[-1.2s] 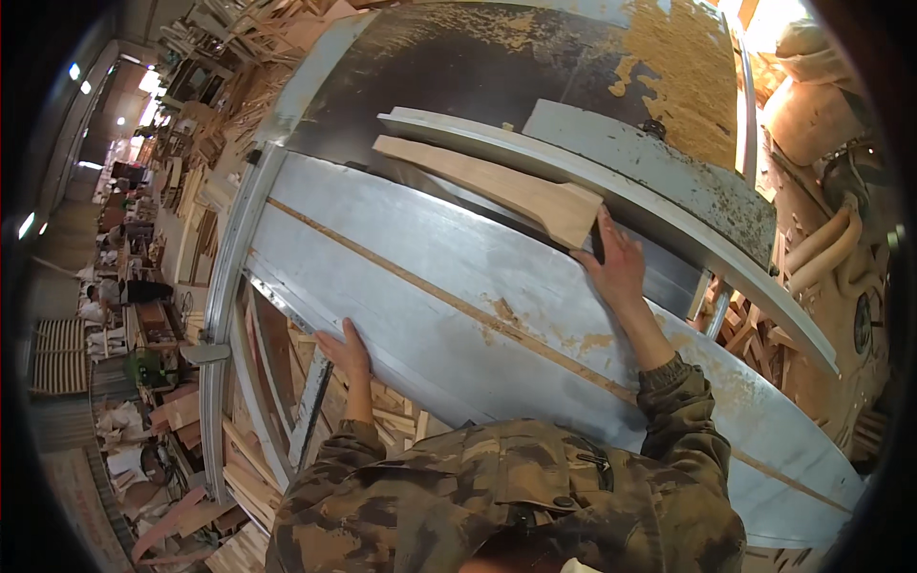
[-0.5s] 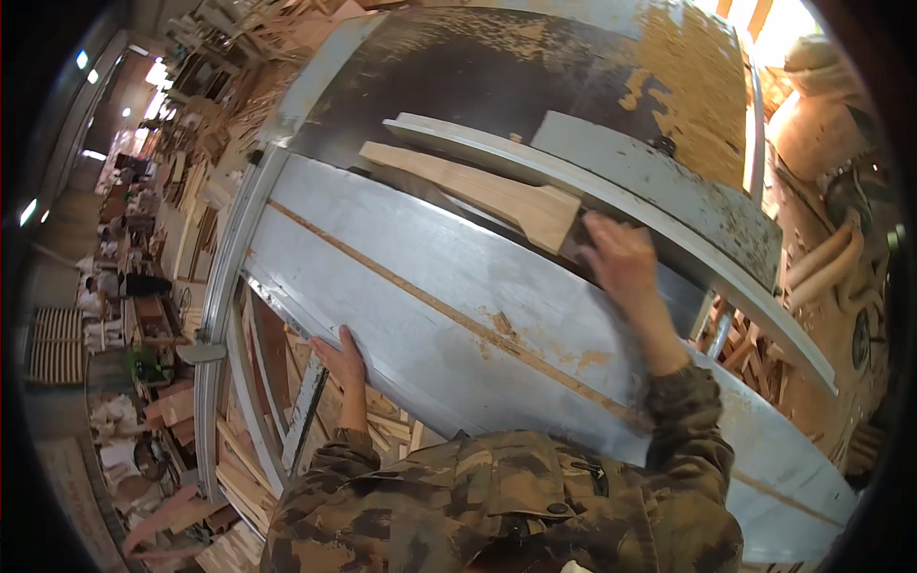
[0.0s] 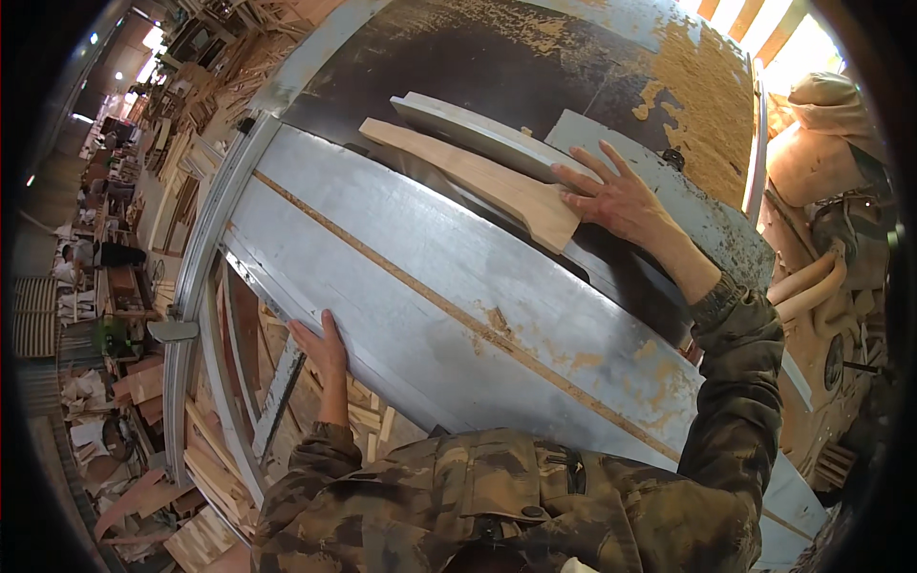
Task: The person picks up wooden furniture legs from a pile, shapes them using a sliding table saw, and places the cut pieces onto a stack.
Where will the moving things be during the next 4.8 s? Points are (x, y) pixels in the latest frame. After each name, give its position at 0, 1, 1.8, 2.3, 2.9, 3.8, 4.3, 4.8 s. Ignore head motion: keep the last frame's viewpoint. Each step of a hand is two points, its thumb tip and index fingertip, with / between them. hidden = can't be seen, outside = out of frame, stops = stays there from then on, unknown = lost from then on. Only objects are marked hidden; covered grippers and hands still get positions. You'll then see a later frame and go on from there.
tapered wooden furniture leg: (483, 176) (455, 159) (469, 166) (465, 170) (458, 162) (449, 156) (442, 151) (444, 150)
left hand: (326, 313)/(292, 321) (324, 313)/(292, 317) (313, 115)/(340, 124) (315, 112)/(349, 123) (321, 111)/(346, 120) (357, 116)/(351, 117) (361, 118)/(340, 112) (366, 118)/(337, 112)
right hand: (582, 214)/(565, 193) (545, 185)/(527, 167) (570, 197)/(548, 175) (564, 197)/(546, 183) (553, 181)/(535, 172) (540, 169)/(524, 163) (531, 164)/(514, 158) (529, 163)/(514, 157)

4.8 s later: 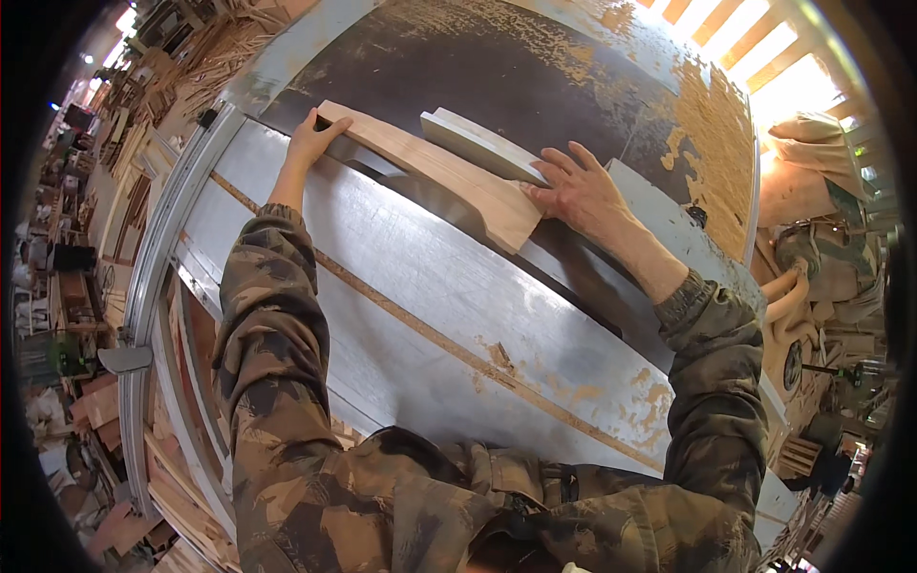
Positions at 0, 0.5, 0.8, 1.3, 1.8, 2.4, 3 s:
tapered wooden furniture leg: (441, 168) (436, 165) (433, 162) (430, 158) (420, 155) stops
left hand: (349, 121)/(312, 110) (345, 121)/(308, 108) (342, 118)/(305, 107) (343, 113)/(327, 97) (359, 112)/(328, 100) (353, 110)/(320, 95) (349, 108)/(315, 94)
right hand: (546, 195)/(527, 186) (541, 193)/(521, 182) (535, 193)/(515, 180) (528, 187)/(510, 175) (518, 181)/(501, 170) (513, 176)/(494, 166) (509, 173)/(491, 165)

